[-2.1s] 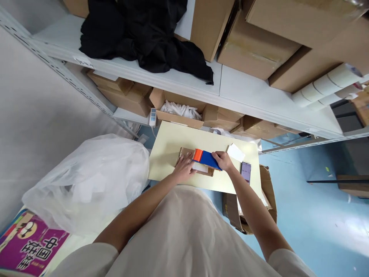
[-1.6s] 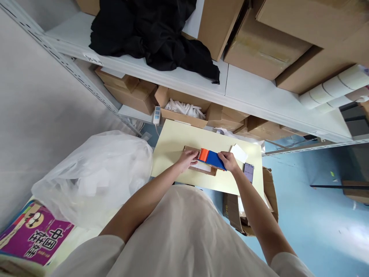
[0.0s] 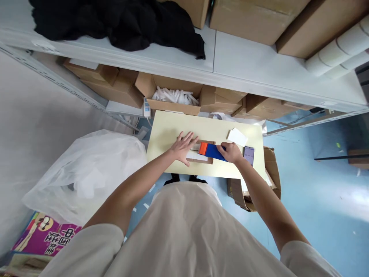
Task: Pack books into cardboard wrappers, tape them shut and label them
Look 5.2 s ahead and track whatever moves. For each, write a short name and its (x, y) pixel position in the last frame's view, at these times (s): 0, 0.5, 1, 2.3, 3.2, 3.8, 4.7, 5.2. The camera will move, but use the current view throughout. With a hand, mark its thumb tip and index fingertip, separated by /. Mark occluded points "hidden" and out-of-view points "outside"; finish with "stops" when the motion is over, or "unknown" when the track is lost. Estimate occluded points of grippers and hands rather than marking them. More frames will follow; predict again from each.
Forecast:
cardboard book package: (195, 152) (193, 152) (184, 151) (188, 149) (196, 144) (197, 142) (199, 140) (199, 140)
blue and orange tape dispenser: (212, 151) (233, 153) (223, 150) (230, 153) (232, 153) (229, 152) (244, 152) (243, 153)
left hand: (189, 165)/(197, 138) (185, 161)/(193, 138) (212, 162)/(216, 144) (181, 150)/(171, 134) (184, 142)/(181, 139) (199, 157)/(203, 136) (250, 144)/(243, 143) (247, 136)/(241, 142)
right hand: (217, 145)/(222, 153) (236, 148)/(240, 155) (224, 147)/(226, 153) (227, 160)/(228, 158) (212, 142)/(211, 141) (224, 159)/(227, 158) (243, 160)/(240, 161) (243, 160)/(240, 163)

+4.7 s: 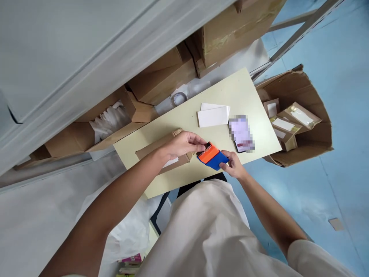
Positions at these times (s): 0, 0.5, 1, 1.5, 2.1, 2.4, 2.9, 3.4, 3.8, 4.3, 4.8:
cardboard book package: (164, 154) (164, 154) (164, 154) (164, 154) (163, 157) (162, 159) (165, 163) (166, 162) (162, 158) (163, 154) (158, 153)
blue and orange tape dispenser: (212, 157) (213, 157) (217, 155) (211, 171) (205, 171) (200, 171) (183, 150) (188, 155) (189, 158) (205, 169) (185, 151)
left hand: (208, 150)/(206, 145) (201, 135)/(204, 143) (198, 137)/(195, 129) (186, 140)/(196, 126) (185, 155)/(192, 143) (177, 160)/(182, 145) (177, 160)/(173, 137) (178, 160)/(173, 137) (169, 153)/(158, 133) (166, 147)/(151, 130) (166, 154)/(156, 136)
right hand: (218, 165)/(219, 163) (219, 164)/(221, 164) (222, 153)/(220, 164) (210, 166)/(207, 176) (207, 165)/(202, 173) (204, 161)/(196, 163) (190, 137)/(190, 137) (199, 163)/(193, 143) (201, 161)/(188, 147) (212, 173)/(201, 155) (196, 155)/(187, 138)

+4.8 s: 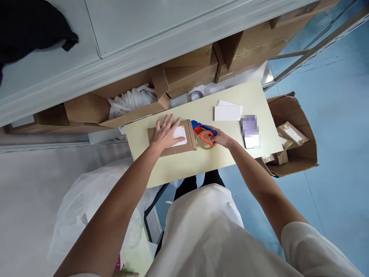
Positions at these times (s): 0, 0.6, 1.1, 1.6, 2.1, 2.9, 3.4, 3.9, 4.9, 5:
cardboard book package: (172, 138) (172, 140) (177, 137) (183, 141) (182, 140) (170, 143) (171, 145) (172, 146) (175, 144) (175, 144)
blue and orange tape dispenser: (204, 134) (207, 169) (202, 126) (209, 137) (211, 166) (204, 136) (214, 137) (210, 140) (197, 115) (200, 67)
left hand: (183, 137)/(176, 118) (186, 138)/(179, 121) (185, 137)/(171, 119) (190, 140)/(184, 119) (186, 134)/(175, 117) (192, 142)/(182, 122) (195, 148)/(188, 126) (195, 149)/(188, 128) (175, 157)/(167, 142) (172, 157)/(162, 142)
right hand: (211, 141)/(203, 127) (210, 178)/(208, 157) (206, 136)/(202, 120) (214, 146)/(209, 129) (214, 177)/(214, 157) (211, 143)/(204, 127) (217, 129)/(206, 126) (195, 128)/(194, 129) (214, 144)/(204, 127) (215, 115)/(205, 86)

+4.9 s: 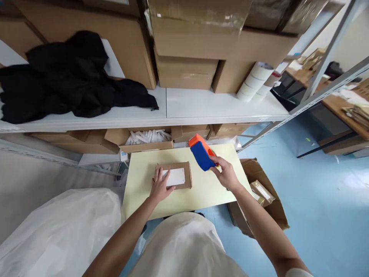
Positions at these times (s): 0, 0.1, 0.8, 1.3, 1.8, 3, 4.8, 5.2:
cardboard book package: (174, 176) (174, 176) (175, 176) (174, 177) (183, 177) stops
blue and orange tape dispenser: (202, 152) (209, 132) (205, 100) stops
white adhesive label: (215, 159) (215, 159) (215, 159) (215, 159) (215, 159) (215, 159) (215, 160) (202, 156)
left hand: (173, 187)/(170, 172) (171, 185)/(167, 171) (164, 190)/(153, 178) (165, 197)/(161, 187) (168, 183)/(167, 182) (186, 179)/(183, 169) (212, 154)/(206, 153) (200, 156)/(202, 154)
right hand: (211, 167)/(208, 156) (215, 149)/(213, 138) (207, 114)/(204, 103) (188, 192)/(187, 173) (195, 177)/(195, 176) (212, 167)/(212, 160) (209, 167)/(204, 168) (213, 164)/(213, 155)

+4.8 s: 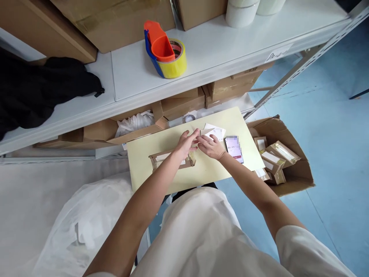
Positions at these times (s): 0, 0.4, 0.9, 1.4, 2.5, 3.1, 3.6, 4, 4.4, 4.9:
white adhesive label: (211, 135) (194, 133) (198, 139) (190, 139) (180, 156) (164, 185) (162, 187) (162, 187) (158, 183) (150, 183)
left hand: (198, 133)/(195, 132) (185, 137)/(187, 135) (196, 137)/(198, 127) (195, 132)/(194, 134) (166, 177)/(169, 173) (128, 218)/(139, 208) (126, 226)/(136, 214) (126, 226)/(138, 217) (132, 220)/(143, 214) (136, 211)/(142, 212)
right hand: (200, 147)/(196, 148) (205, 143)/(205, 131) (205, 133)/(202, 135) (207, 135)/(204, 127) (175, 173)/(175, 157) (145, 211)/(143, 204) (140, 214)/(141, 208) (141, 215)/(140, 210) (139, 223)/(139, 215) (139, 216)/(138, 212)

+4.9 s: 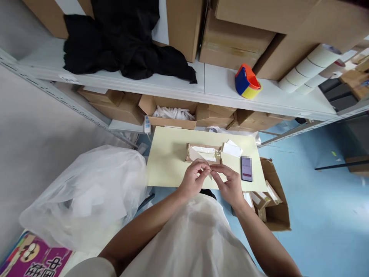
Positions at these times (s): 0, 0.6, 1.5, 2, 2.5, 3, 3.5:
white adhesive label: (202, 159) (201, 152) (232, 155) (221, 154) (216, 153) (214, 163) (205, 156)
left hand: (210, 169)/(210, 173) (209, 163)/(208, 167) (167, 112)/(169, 114) (180, 116)/(182, 110) (208, 163)/(210, 165) (200, 162)/(198, 164) (195, 155)/(193, 152)
right hand: (212, 173)/(208, 171) (210, 166)/(208, 165) (241, 163)/(239, 167) (229, 162)/(227, 164) (217, 163)/(213, 161) (230, 164)/(227, 168) (217, 157)/(215, 159)

